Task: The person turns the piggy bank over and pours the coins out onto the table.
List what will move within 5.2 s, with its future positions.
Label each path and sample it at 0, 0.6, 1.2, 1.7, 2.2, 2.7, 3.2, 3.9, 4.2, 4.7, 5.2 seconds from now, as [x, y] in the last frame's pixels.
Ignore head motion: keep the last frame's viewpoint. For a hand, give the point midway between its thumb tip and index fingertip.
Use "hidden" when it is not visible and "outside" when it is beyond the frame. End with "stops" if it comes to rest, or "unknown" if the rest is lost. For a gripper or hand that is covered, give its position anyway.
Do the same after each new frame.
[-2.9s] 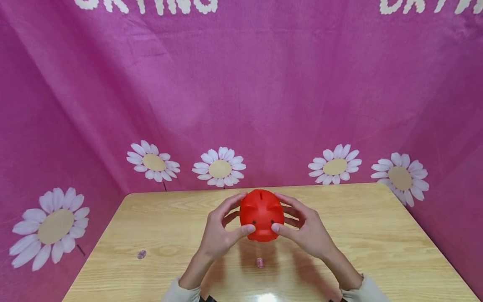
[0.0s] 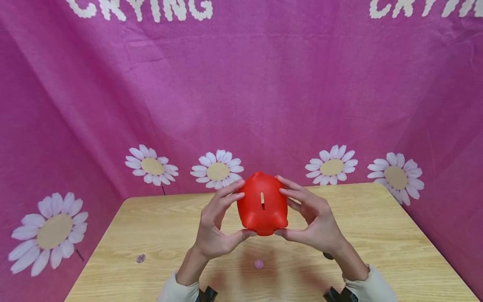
red piggy bank: [262, 204] [261, 218] [262, 210] [262, 207] [262, 208] [260, 219] [261, 222] [262, 210] [261, 209] [261, 220] [258, 217]
right hand: [280, 209] [272, 206] [275, 206] [279, 211] [278, 210] [271, 207] [271, 209] [279, 214] [278, 214] [271, 206] [270, 206]

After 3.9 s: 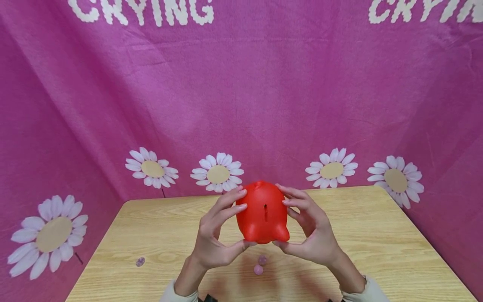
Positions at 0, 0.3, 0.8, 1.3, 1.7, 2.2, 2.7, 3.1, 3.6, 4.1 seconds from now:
red piggy bank: [263, 212] [262, 212] [261, 222] [258, 220] [262, 223] [263, 222] [263, 205] [263, 208] [262, 217] [260, 213]
left hand: [254, 219] [254, 217] [253, 207] [252, 207] [254, 209] [257, 209] [254, 211] [256, 210] [255, 208] [255, 213]
right hand: [279, 217] [278, 217] [271, 208] [270, 209] [273, 210] [274, 209] [282, 210] [280, 210] [275, 211] [276, 214]

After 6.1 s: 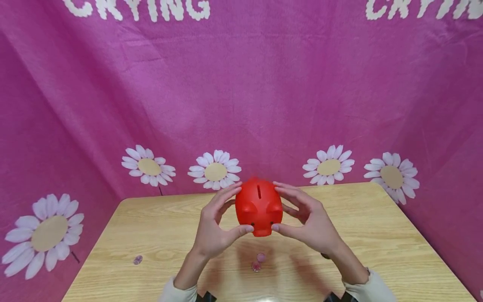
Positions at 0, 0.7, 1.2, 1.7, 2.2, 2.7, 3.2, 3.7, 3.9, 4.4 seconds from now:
red piggy bank: [259, 206] [259, 211] [259, 220] [259, 207] [258, 209] [257, 221] [257, 220] [260, 206] stops

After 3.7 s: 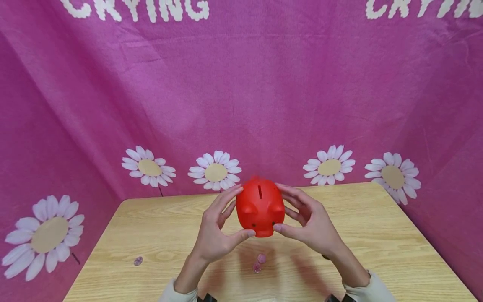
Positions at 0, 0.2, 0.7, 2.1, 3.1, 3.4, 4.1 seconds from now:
red piggy bank: [260, 206] [260, 202] [259, 205] [259, 221] [259, 225] [258, 227] hidden
left hand: [252, 206] [252, 207] [250, 208] [253, 211] [255, 219] [253, 221] unknown
right hand: [276, 203] [276, 206] [276, 207] [272, 211] [272, 219] [270, 221] unknown

